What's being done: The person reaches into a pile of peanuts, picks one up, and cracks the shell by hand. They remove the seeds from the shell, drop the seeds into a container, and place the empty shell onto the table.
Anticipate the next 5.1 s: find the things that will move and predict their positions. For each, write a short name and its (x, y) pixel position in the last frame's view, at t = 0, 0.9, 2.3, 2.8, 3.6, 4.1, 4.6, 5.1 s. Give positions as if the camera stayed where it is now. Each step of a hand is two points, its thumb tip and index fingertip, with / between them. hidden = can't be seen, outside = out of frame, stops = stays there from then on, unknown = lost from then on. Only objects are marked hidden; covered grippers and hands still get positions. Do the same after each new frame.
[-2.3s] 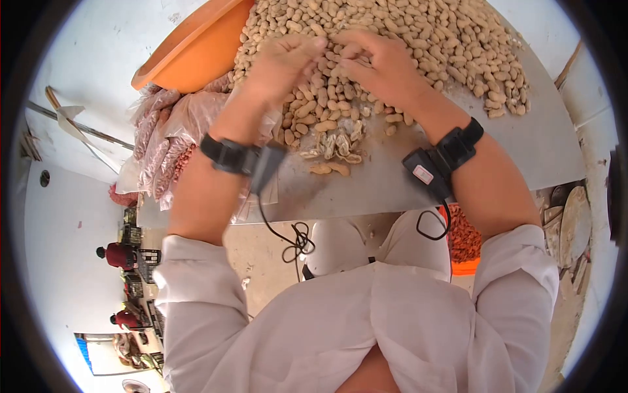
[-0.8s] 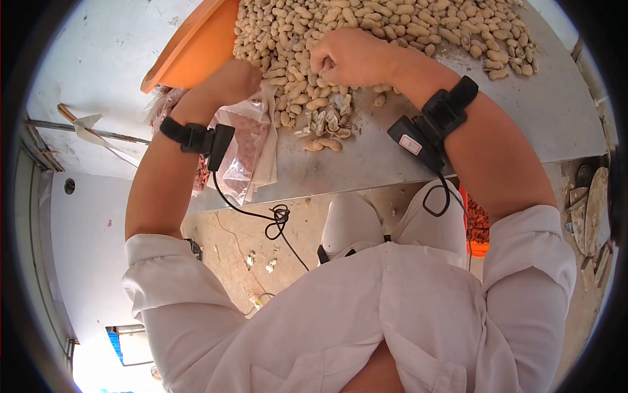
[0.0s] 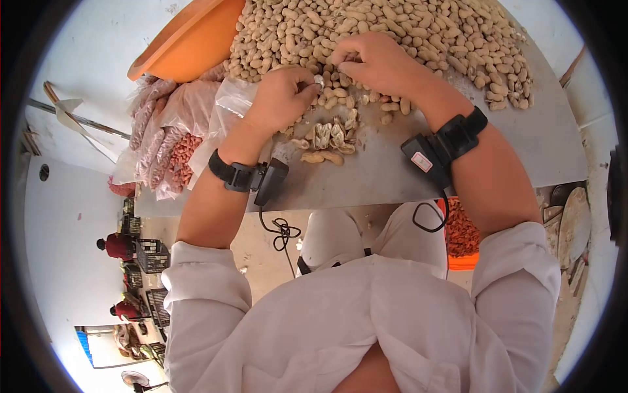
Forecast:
peanut in shell: hidden hidden (340, 102) (321, 82) (316, 78) (314, 82) (309, 73) (306, 91)
left hand: (313, 90)/(311, 87) (324, 125)/(333, 120) (321, 116)/(323, 116) (317, 91)/(319, 81) (313, 87)/(312, 79) (313, 85)/(315, 84) (292, 72)/(299, 68) (310, 81)/(315, 80)
right hand: (345, 65)/(342, 60) (348, 99)/(340, 91) (344, 102)/(341, 95) (325, 84)/(321, 76) (317, 81)/(318, 76) (311, 81)/(316, 79) (314, 75)/(313, 67) (311, 93)/(300, 84)

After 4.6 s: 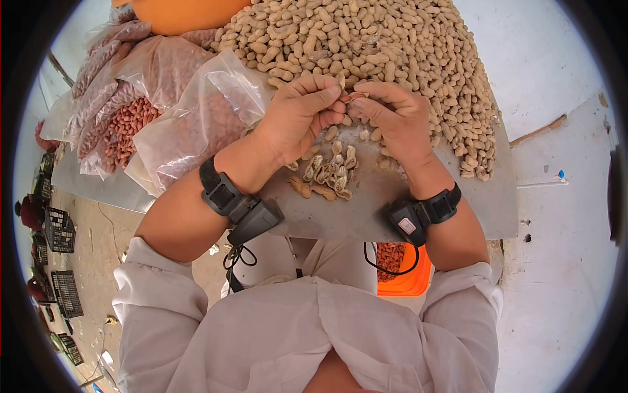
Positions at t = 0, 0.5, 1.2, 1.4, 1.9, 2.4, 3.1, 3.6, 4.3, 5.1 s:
peanut in shell: (350, 96) (338, 113) hidden hidden hidden hidden hidden hidden hidden hidden
peanut in shell: hidden hidden hidden (338, 119) (341, 107) (365, 91) (355, 93) (350, 87) (351, 96) (344, 100)
left hand: (332, 86)/(340, 85) (339, 102)/(347, 104) (311, 72)/(328, 81) (308, 70)/(327, 78) (331, 84)/(339, 86) (346, 97)/(355, 96) (359, 98)/(368, 91) (349, 90)/(358, 92) (342, 86)/(345, 100) (329, 93)/(339, 101)
right hand: (358, 102)/(356, 92) (347, 120)/(344, 106) (355, 129)/(347, 122) (352, 125)/(345, 119) (353, 119)/(347, 104) (365, 95)/(363, 83) (358, 95)/(348, 95) (352, 95)/(345, 89) (349, 109)/(343, 83) (353, 109)/(344, 86)

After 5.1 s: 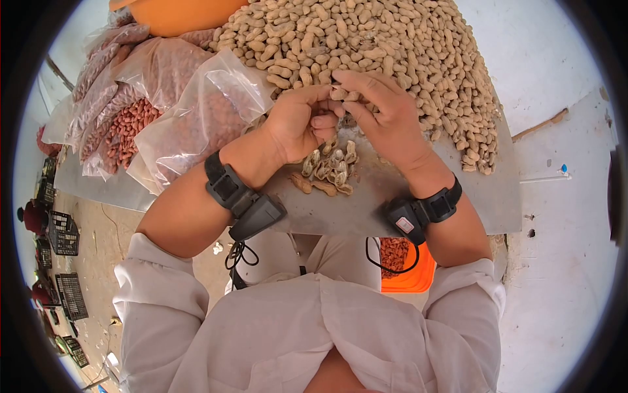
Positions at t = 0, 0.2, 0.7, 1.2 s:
peanut in shell: (341, 94) (342, 96) (353, 76) (343, 78)
left hand: (327, 89)/(337, 97) (329, 89)/(338, 99) (337, 93)/(349, 90) (344, 91)/(344, 95)
right hand: (351, 104)/(341, 81) (350, 104)/(344, 84) (367, 81)/(362, 80) (355, 93)/(348, 81)

